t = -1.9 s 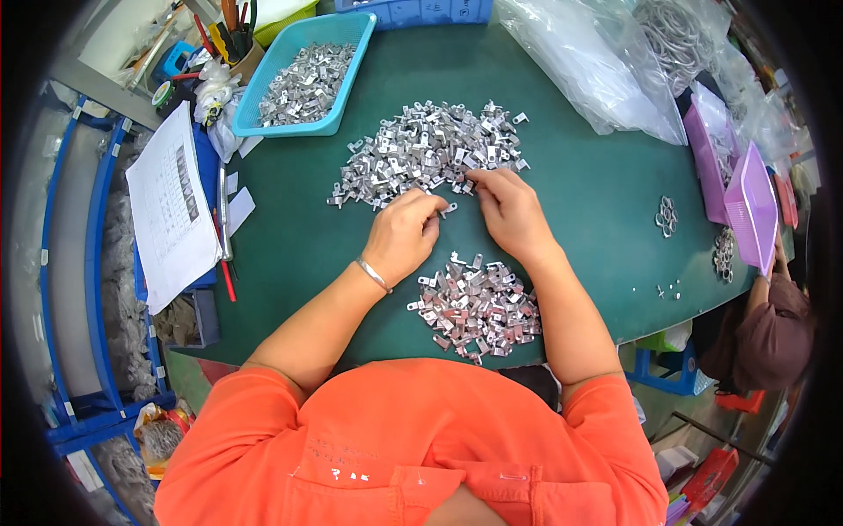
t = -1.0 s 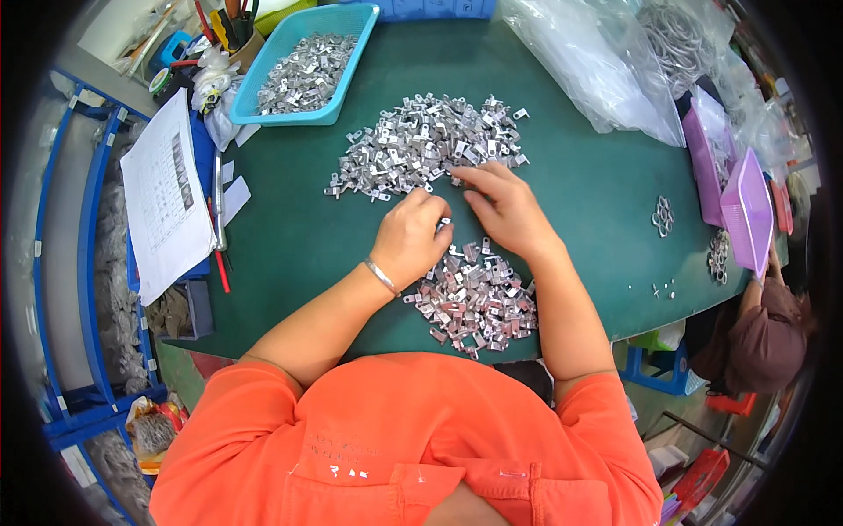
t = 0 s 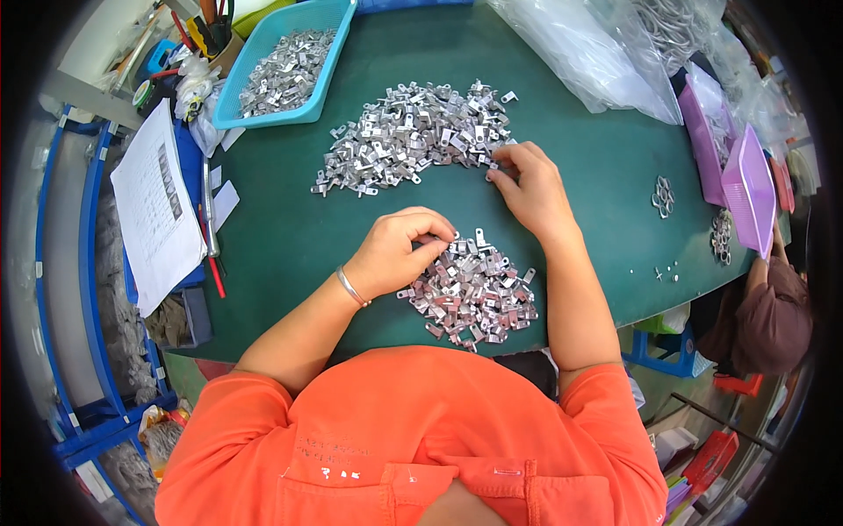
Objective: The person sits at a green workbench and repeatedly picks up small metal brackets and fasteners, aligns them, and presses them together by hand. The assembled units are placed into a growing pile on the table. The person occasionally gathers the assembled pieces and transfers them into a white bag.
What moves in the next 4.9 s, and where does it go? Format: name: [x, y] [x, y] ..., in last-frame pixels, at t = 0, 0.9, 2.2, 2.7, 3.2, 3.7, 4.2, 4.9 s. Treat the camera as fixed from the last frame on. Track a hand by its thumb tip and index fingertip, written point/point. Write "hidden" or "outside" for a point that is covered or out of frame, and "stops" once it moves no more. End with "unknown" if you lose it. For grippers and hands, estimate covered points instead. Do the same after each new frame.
small metal bracket: hidden hidden [409, 176] [425, 202] [427, 200] [444, 244] hidden hidden
small metal bracket: hidden hidden hidden hidden hidden [458, 156] [474, 167] hidden
left hand: [439, 242]/[447, 238] [393, 180]/[390, 155] [396, 179]/[401, 169] [415, 203]/[415, 187] [418, 204]/[414, 185] [438, 249]/[443, 243] [441, 240]/[445, 221] [441, 254]/[442, 242]
right hand: [494, 176]/[496, 165] [484, 143]/[487, 130] [487, 156]/[481, 149] [477, 200]/[471, 192] [478, 151]/[480, 142] [460, 163]/[460, 153] [479, 166]/[474, 162] [471, 173]/[469, 161]

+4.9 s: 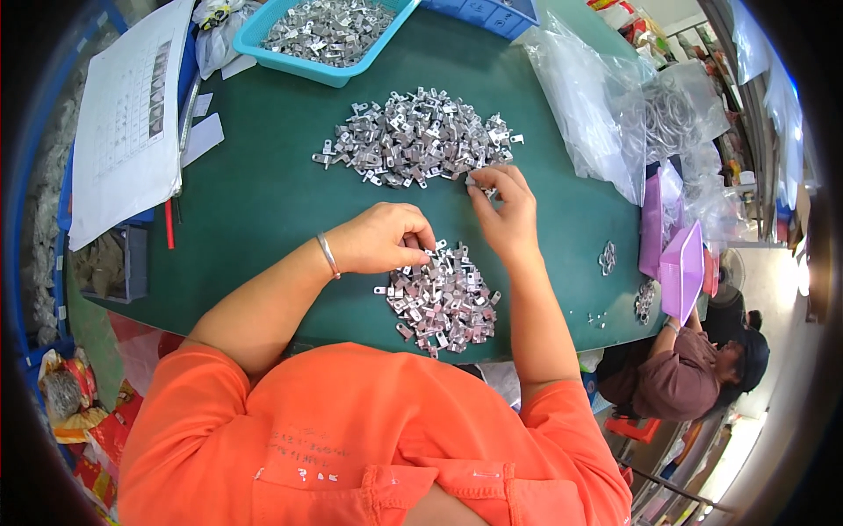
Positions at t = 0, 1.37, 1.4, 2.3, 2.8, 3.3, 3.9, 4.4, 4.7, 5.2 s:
small metal bracket: hidden [464, 187] [464, 187] [464, 187] [468, 210] hidden hidden hidden hidden hidden
small metal bracket: hidden hidden hidden hidden hidden [490, 195] [463, 214] hidden hidden hidden
small metal bracket: hidden hidden hidden hidden hidden hidden hidden [476, 191] [472, 193] [439, 239]
left hand: [423, 260]/[425, 249] [414, 248]/[417, 241] [413, 248]/[416, 240] [423, 261]/[427, 258] [435, 228]/[440, 214] [421, 249]/[425, 246] [426, 265]/[432, 256] [423, 262]/[432, 250] [423, 264]/[439, 246] [432, 254]/[432, 237]
right hand: [470, 194]/[473, 182] [476, 189]/[478, 181] [473, 186]/[476, 179] [478, 192]/[476, 184] [476, 207]/[470, 201] [490, 199]/[495, 192] [479, 216]/[474, 207] [494, 221]/[491, 209] [481, 200]/[480, 189] [452, 241]/[455, 235]

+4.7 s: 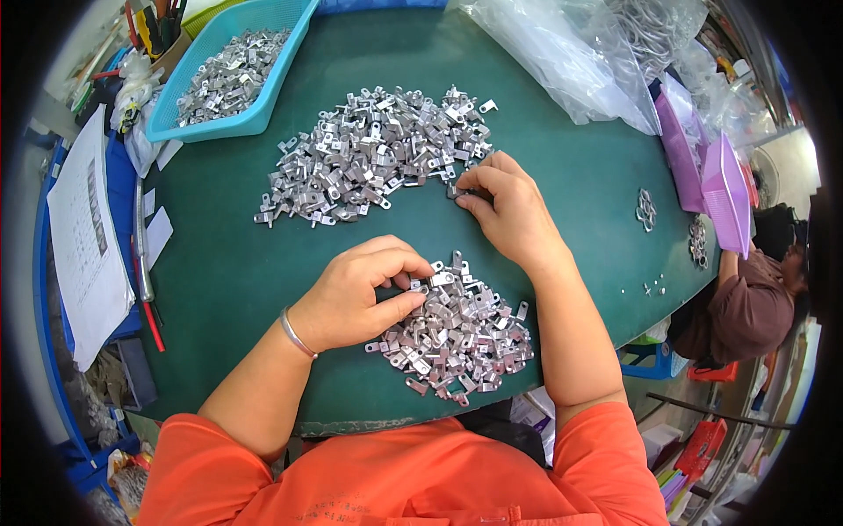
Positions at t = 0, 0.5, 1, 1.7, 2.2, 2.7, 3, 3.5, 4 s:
small metal bracket: [453, 192] [420, 267] [422, 260] [419, 260] [406, 253] [221, 94] hidden hidden hidden
small metal bracket: hidden [463, 179] [456, 194] [442, 241] hidden hidden hidden hidden hidden
small metal bracket: hidden hidden hidden hidden hidden [488, 155] [474, 166] [444, 212] hidden
left hand: [416, 300]/[428, 273] [422, 286]/[416, 264] [410, 276]/[412, 250] [408, 273]/[409, 250] [399, 263]/[401, 247] [227, 103]/[216, 90] [201, 84]/[193, 66] [353, 219]/[352, 204] [329, 205]/[327, 194]
right hand: [468, 197]/[462, 183] [438, 263]/[439, 255] [464, 200]/[467, 201] [458, 248]/[458, 251] [470, 188]/[479, 182] [495, 167]/[497, 150] [482, 176]/[482, 163] [456, 230]/[448, 211] [477, 170]/[480, 165]

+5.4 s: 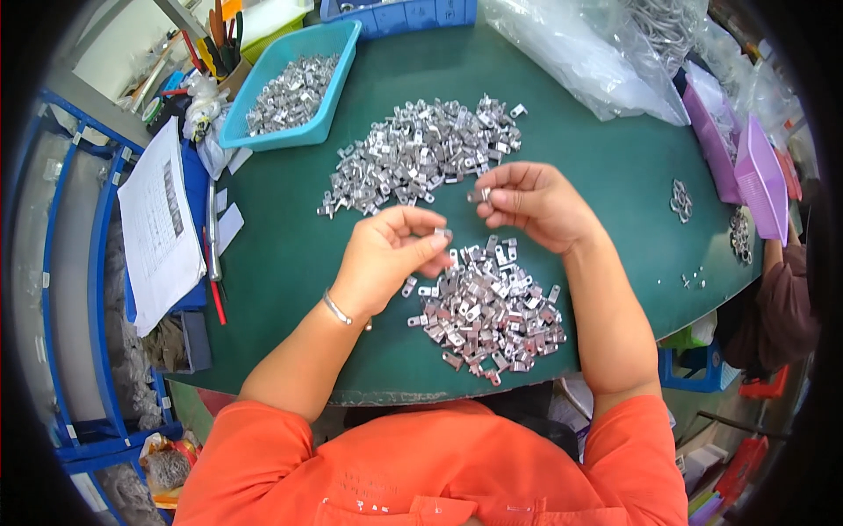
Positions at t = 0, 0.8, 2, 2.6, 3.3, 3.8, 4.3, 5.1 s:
small metal bracket: hidden hidden [431, 196] [462, 208] hidden hidden hidden hidden
small metal bracket: hidden hidden hidden hidden [408, 206] [452, 217] [455, 227] hidden
left hand: [441, 241]/[443, 224] [417, 194]/[416, 183] [424, 196]/[426, 189] [431, 194]/[436, 201] [406, 218]/[402, 199] [443, 233]/[439, 200] [441, 237]/[440, 210] [423, 267]/[425, 252]
right hand: [493, 193]/[478, 184] [480, 217]/[471, 213] [493, 220]/[490, 215] [467, 228]/[465, 212] [467, 221]/[458, 199] [462, 220]/[451, 206] [456, 228]/[445, 222] [470, 210]/[461, 204]

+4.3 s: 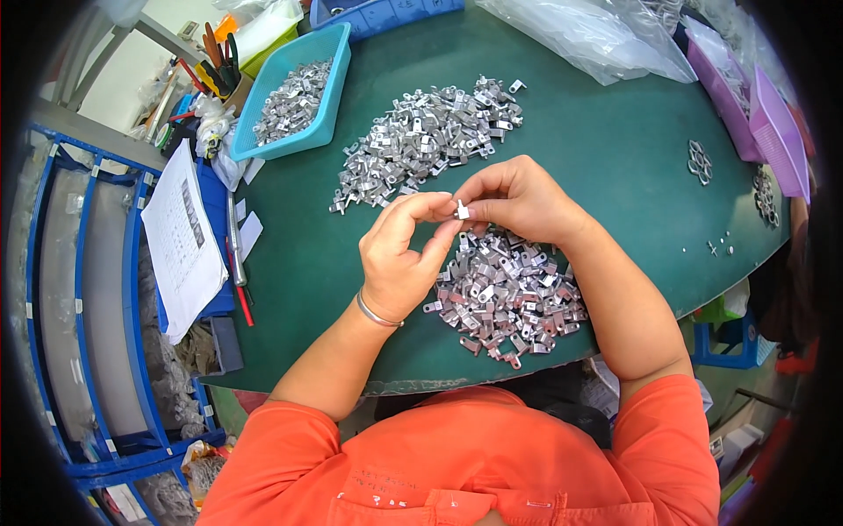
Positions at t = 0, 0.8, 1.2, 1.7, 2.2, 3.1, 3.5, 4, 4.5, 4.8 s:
small metal bracket: hidden hidden hidden hidden hidden hidden [417, 184] [451, 203] hidden hidden
small metal bracket: hidden hidden hidden hidden hidden hidden hidden hidden [431, 201] [456, 206]
left hand: [448, 222]/[442, 195] [435, 254]/[434, 238] [420, 199]/[421, 192] [398, 196]/[396, 181] [429, 218]/[424, 200] [418, 191]/[414, 183] [410, 185]/[413, 166] [430, 199]/[426, 183] [417, 200]/[416, 192] [438, 207]/[437, 196]
right hand: [462, 211]/[451, 206] [476, 192]/[466, 186] [468, 201]/[458, 187] [460, 240]/[453, 232] [464, 209]/[461, 203] [467, 237]/[456, 228] [474, 196]/[467, 189] [461, 215]/[450, 192] [465, 211]/[463, 200] [460, 216]/[455, 205]

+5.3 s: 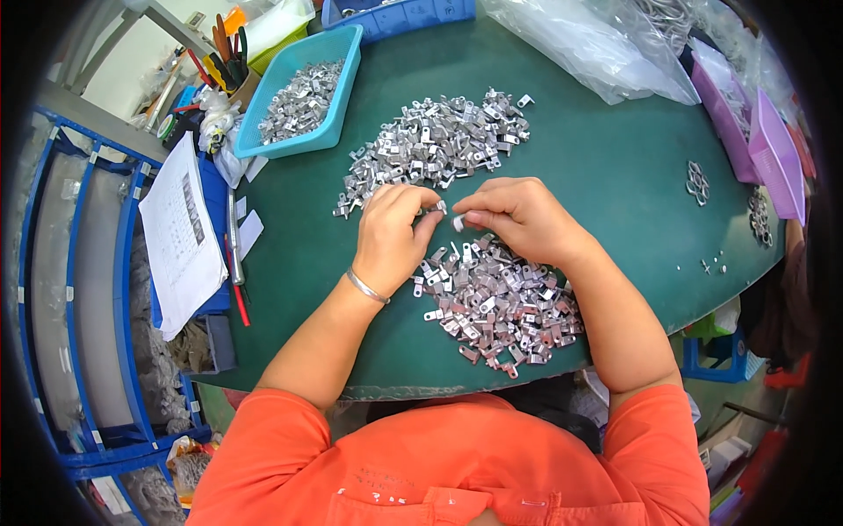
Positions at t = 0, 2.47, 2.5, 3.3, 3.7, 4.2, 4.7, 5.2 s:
small metal bracket: hidden hidden hidden [431, 204] [448, 224] [457, 236] hidden hidden
small metal bracket: hidden hidden hidden hidden hidden [386, 215] [450, 224] [460, 244]
left hand: [435, 215]/[434, 197] [433, 216]/[447, 215] [434, 217]/[448, 216] [424, 205]/[422, 205] [427, 215]/[439, 221] [396, 219]/[381, 209] [427, 231]/[429, 222] [401, 207]/[398, 195]
right hand: [468, 222]/[461, 212] [465, 223]/[457, 209] [465, 223]/[458, 210] [464, 221]/[462, 207] [465, 228]/[459, 218] [471, 233]/[466, 231] [463, 231]/[459, 219] [477, 245]/[464, 239]

